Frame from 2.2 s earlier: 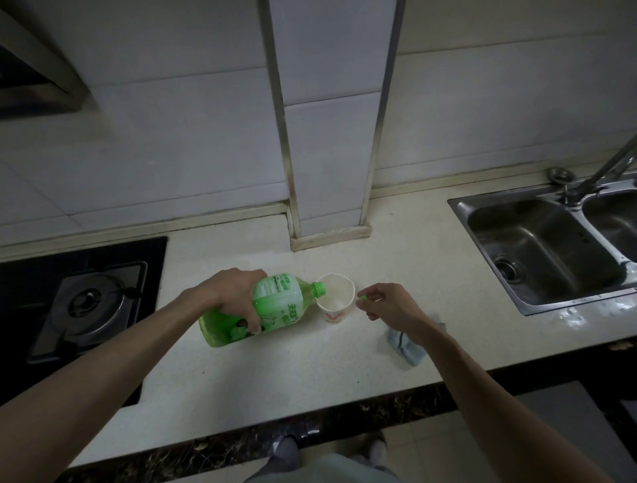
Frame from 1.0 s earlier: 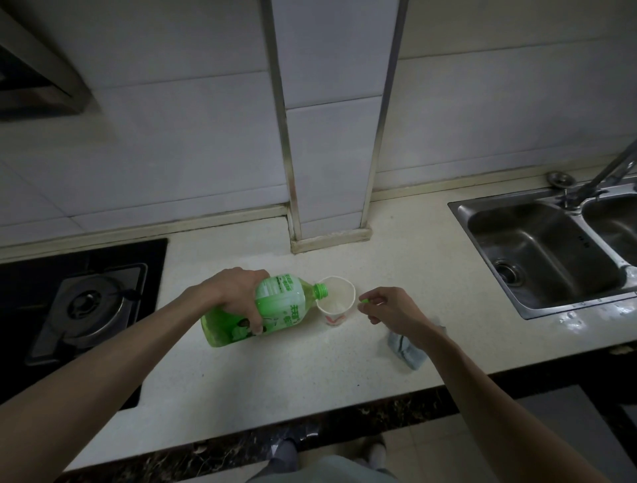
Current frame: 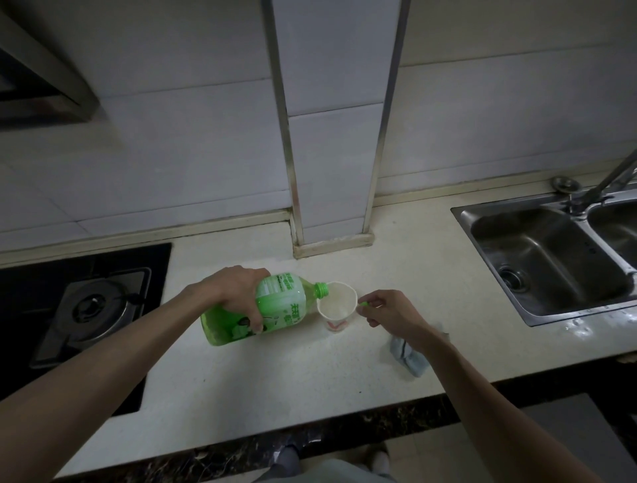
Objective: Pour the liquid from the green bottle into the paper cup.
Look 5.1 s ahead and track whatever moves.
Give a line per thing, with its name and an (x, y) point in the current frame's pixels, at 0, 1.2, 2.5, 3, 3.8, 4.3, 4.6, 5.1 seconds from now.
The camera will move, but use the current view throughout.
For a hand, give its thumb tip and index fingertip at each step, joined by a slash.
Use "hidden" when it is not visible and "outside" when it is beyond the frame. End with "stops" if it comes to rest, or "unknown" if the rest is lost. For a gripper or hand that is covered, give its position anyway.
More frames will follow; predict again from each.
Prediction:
green plastic tea bottle: (263, 310) (263, 310) (265, 308) (275, 308) (252, 325) (252, 335) (246, 334) (237, 330)
green bottle cap: (363, 305) (364, 306) (363, 303) (342, 281) (303, 290) (301, 295) (283, 289) (270, 274)
left hand: (263, 328)/(271, 284) (263, 330)/(270, 285) (267, 330)/(273, 284) (274, 338)/(282, 286) (251, 361)/(256, 299) (253, 372)/(256, 307) (241, 374)/(250, 307) (233, 372)/(241, 307)
right hand: (359, 308)/(361, 302) (360, 308)/(361, 303) (358, 305)/(361, 302) (341, 284)/(339, 275) (291, 277)/(313, 300) (291, 290)/(292, 277) (289, 302)/(281, 276) (252, 277)/(272, 272)

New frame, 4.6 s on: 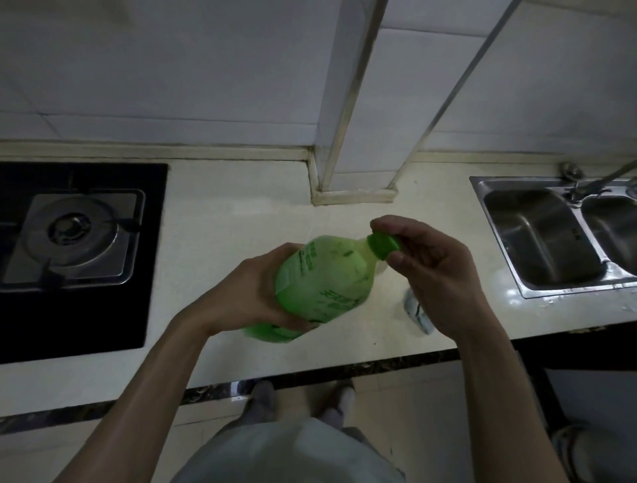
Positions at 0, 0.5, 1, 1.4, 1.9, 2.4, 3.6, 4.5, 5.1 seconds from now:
green plastic tea bottle: (315, 286) (305, 281) (312, 284) (325, 296) (373, 296) (421, 276) (409, 266) (420, 256) (409, 265)
green bottle cap: (383, 244) (365, 224) (376, 229) (391, 245) (450, 235) (485, 214) (471, 189) (483, 184) hidden
left hand: (311, 328)/(317, 256) (303, 325)/(307, 255) (307, 329)/(313, 256) (322, 342)/(327, 265) (371, 345)/(371, 269) (432, 317)/(415, 247) (413, 306)/(407, 245) (432, 297)/(411, 237) (420, 305)/(400, 239)
right hand: (391, 259)/(381, 229) (354, 225)/(356, 222) (377, 236)/(375, 202) (383, 240)/(373, 221) (458, 232)/(428, 209) (481, 202)/(471, 187) (473, 184)/(452, 168) (495, 174)/(467, 162) (461, 181)/(480, 198)

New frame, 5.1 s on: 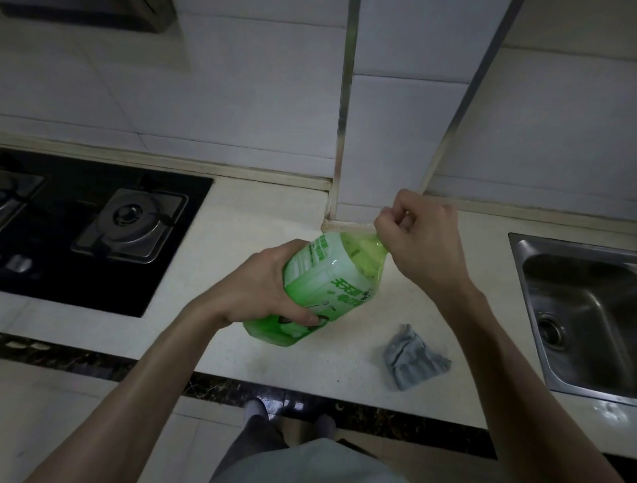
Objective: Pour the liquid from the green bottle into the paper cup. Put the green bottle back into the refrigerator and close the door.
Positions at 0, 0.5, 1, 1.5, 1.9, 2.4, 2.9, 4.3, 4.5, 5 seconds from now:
green plastic tea bottle: (321, 285) (316, 291) (246, 283) outside outside outside outside hidden outside outside
green bottle cap: hidden hidden (281, 211) outside outside outside hidden hidden hidden hidden
left hand: (317, 325)/(324, 260) (314, 332)/(323, 261) (257, 329)/(235, 264) outside outside outside outside unknown
right hand: (387, 211)/(402, 231) (386, 217)/(411, 253) (319, 177)/(299, 223) outside outside outside outside outside outside outside

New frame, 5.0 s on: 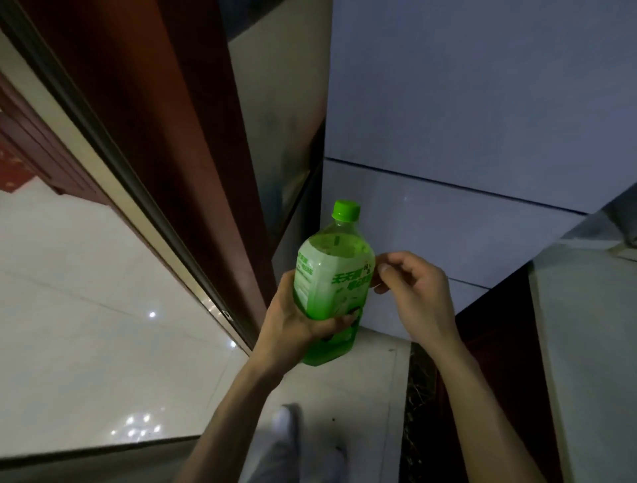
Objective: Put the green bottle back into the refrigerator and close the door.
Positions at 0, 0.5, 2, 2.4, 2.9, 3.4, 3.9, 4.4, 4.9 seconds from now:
green plastic tea bottle: (332, 287) (320, 227) (280, 324) (318, 332) (388, 349) (458, 324) (527, 290) (502, 245) (464, 113)
green bottle cap: (346, 211) (328, 158) (263, 240) (322, 242) (423, 252) (528, 233) (622, 200) (578, 156) (520, 35)
upper refrigerator door: (473, 98) (473, 98) (504, 134) (633, 189) outside outside outside outside outside
left hand: (349, 325)/(315, 280) (338, 237)/(309, 220) (303, 371)/(270, 318) (332, 393)/(307, 319) (412, 415)/(387, 341) (493, 369)/(465, 310) (579, 322)/(531, 265) (556, 256)/(513, 209) (482, 109)/(475, 50)
right hand: (383, 267)/(372, 265) (345, 133)/(342, 144) (330, 300)/(341, 304) (381, 379)/(377, 367) (473, 401)/(486, 352) (541, 345)/(566, 309) outside/(631, 310) (599, 243)/(607, 211) (522, 84)/(520, 66)

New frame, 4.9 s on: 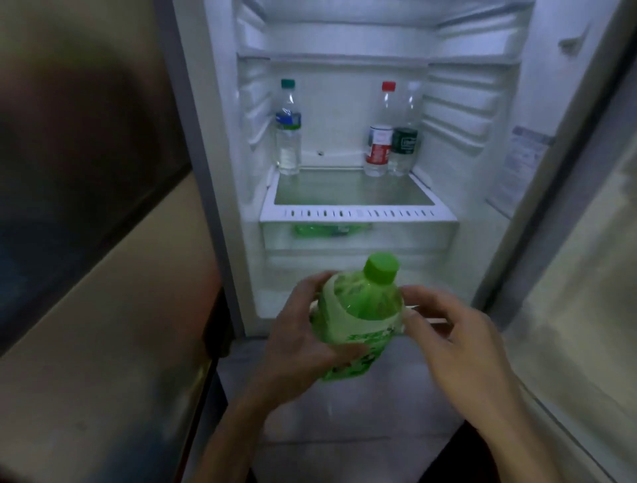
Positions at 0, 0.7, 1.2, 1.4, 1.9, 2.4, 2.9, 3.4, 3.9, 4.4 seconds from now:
green plastic tea bottle: (356, 319) (326, 187) (300, 189) (295, 187) (285, 179) stops
green bottle cap: (381, 268) (341, 184) (304, 196) (298, 206) (288, 203) (278, 200) stops
left hand: (372, 350)/(343, 276) (319, 200)/(322, 151) (286, 205)/(299, 157) (286, 211)/(291, 166) (271, 216)/(285, 172) (302, 219)/(307, 209) (359, 345)/(348, 330) outside outside unknown
right hand: (402, 311)/(394, 298) (360, 175)/(355, 149) (316, 216)/(317, 174) (302, 225)/(307, 182) (300, 228)/(292, 190) (331, 231)/(321, 217) (388, 345)/(378, 342) outside outside unknown

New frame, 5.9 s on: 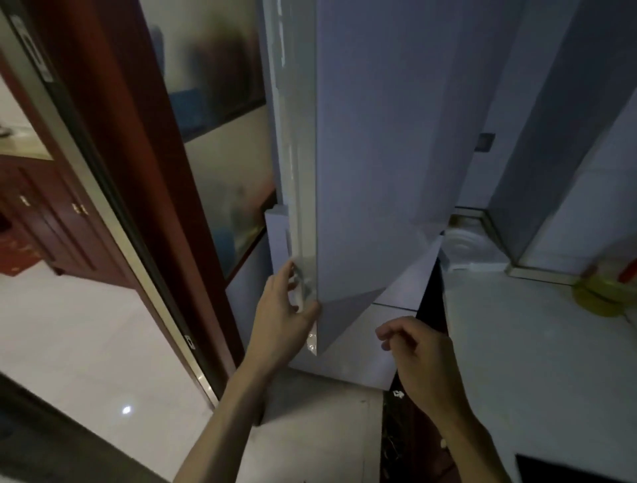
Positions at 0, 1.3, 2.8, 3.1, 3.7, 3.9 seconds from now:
upper refrigerator door: (383, 149) (369, 129) (353, 133) stops
left hand: (326, 296)/(304, 251) (251, 194)/(250, 181) (359, 263)/(361, 262) (407, 283)/(410, 280) (433, 345)/(443, 343) (419, 392)/(436, 390)
right hand: (395, 336)/(378, 335) (284, 204)/(290, 179) (408, 283)/(409, 298) (457, 322)/(450, 331) (449, 404)/(450, 414) (442, 462)/(444, 474)

